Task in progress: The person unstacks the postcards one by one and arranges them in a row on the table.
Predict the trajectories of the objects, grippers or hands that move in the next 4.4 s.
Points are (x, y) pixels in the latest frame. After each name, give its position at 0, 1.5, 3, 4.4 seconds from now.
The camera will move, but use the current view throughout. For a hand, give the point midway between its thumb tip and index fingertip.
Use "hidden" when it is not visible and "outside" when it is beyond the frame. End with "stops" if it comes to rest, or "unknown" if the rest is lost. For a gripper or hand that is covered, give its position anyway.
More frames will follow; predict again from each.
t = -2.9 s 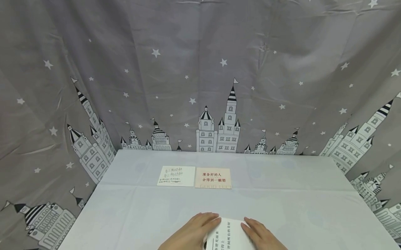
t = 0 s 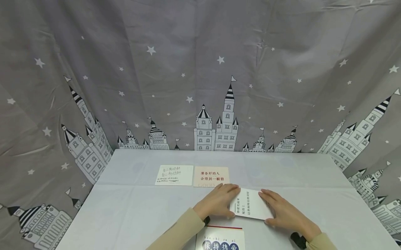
white postcard with vertical black text: (253, 204) (253, 189) (250, 179) (248, 176)
right hand: (254, 205) (256, 190) (254, 179) (252, 177)

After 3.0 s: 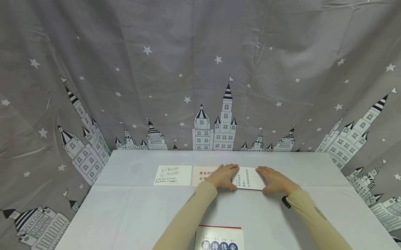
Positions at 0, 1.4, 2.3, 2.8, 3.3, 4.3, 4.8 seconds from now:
left hand: (230, 177) (230, 176) (229, 177) (231, 179) (228, 183) (206, 195) (201, 209)
right hand: (252, 179) (250, 177) (251, 178) (249, 177) (247, 180) (240, 192) (236, 200)

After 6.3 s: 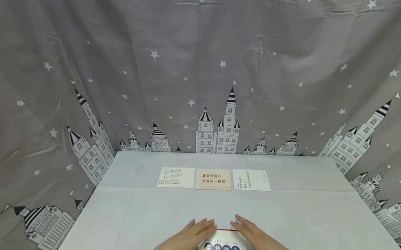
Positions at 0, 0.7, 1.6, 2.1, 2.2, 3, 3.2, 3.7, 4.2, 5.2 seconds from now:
white postcard with blue circles: (222, 244) (222, 244) (222, 244) (221, 245) (221, 245) (211, 243) (205, 240) (192, 232) (181, 223) (166, 213)
right hand: (224, 239) outside outside outside outside (213, 247) (209, 244) (196, 236) (189, 225) (173, 214)

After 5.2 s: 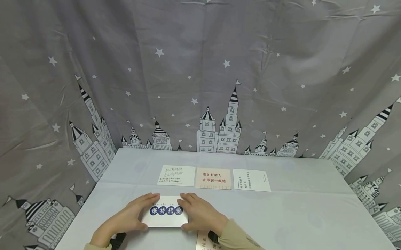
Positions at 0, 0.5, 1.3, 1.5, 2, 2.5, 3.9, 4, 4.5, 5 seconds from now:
white postcard with blue circles: (166, 211) (161, 208) (154, 206) stops
left hand: (147, 212) (142, 209) (137, 207) (135, 207) (133, 207) (134, 208) (161, 209) (164, 211) (173, 217) (186, 227)
right hand: (173, 212) (167, 209) (161, 207) (159, 207) (157, 208) (157, 209) (185, 210) (188, 211) (205, 212) (215, 214)

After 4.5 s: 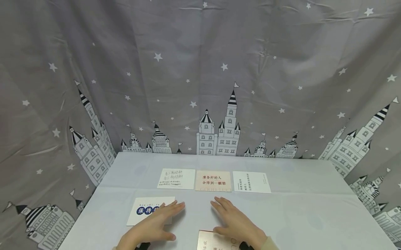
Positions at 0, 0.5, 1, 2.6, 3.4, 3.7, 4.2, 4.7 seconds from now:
left hand: (173, 220) (187, 230) (199, 241) (205, 247) (206, 248) (205, 248) (204, 247) (203, 245)
right hand: (205, 214) (215, 216) (223, 225) outside unknown

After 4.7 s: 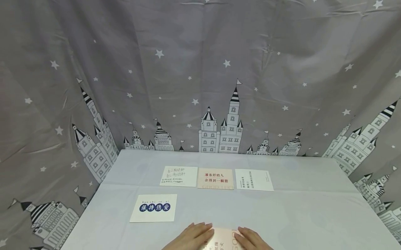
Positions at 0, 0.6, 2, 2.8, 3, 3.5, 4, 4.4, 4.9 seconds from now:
pink postcard with vertical red text: (222, 243) (223, 243) (214, 236) (208, 227) (207, 224) (203, 216) (199, 211) (198, 209) (198, 207)
left hand: (205, 243) (205, 243) (197, 237) (186, 227) (185, 224) (182, 216) unknown
right hand: outside outside (217, 239) (213, 229) (212, 226) (208, 218) (204, 212) (203, 209) (203, 208)

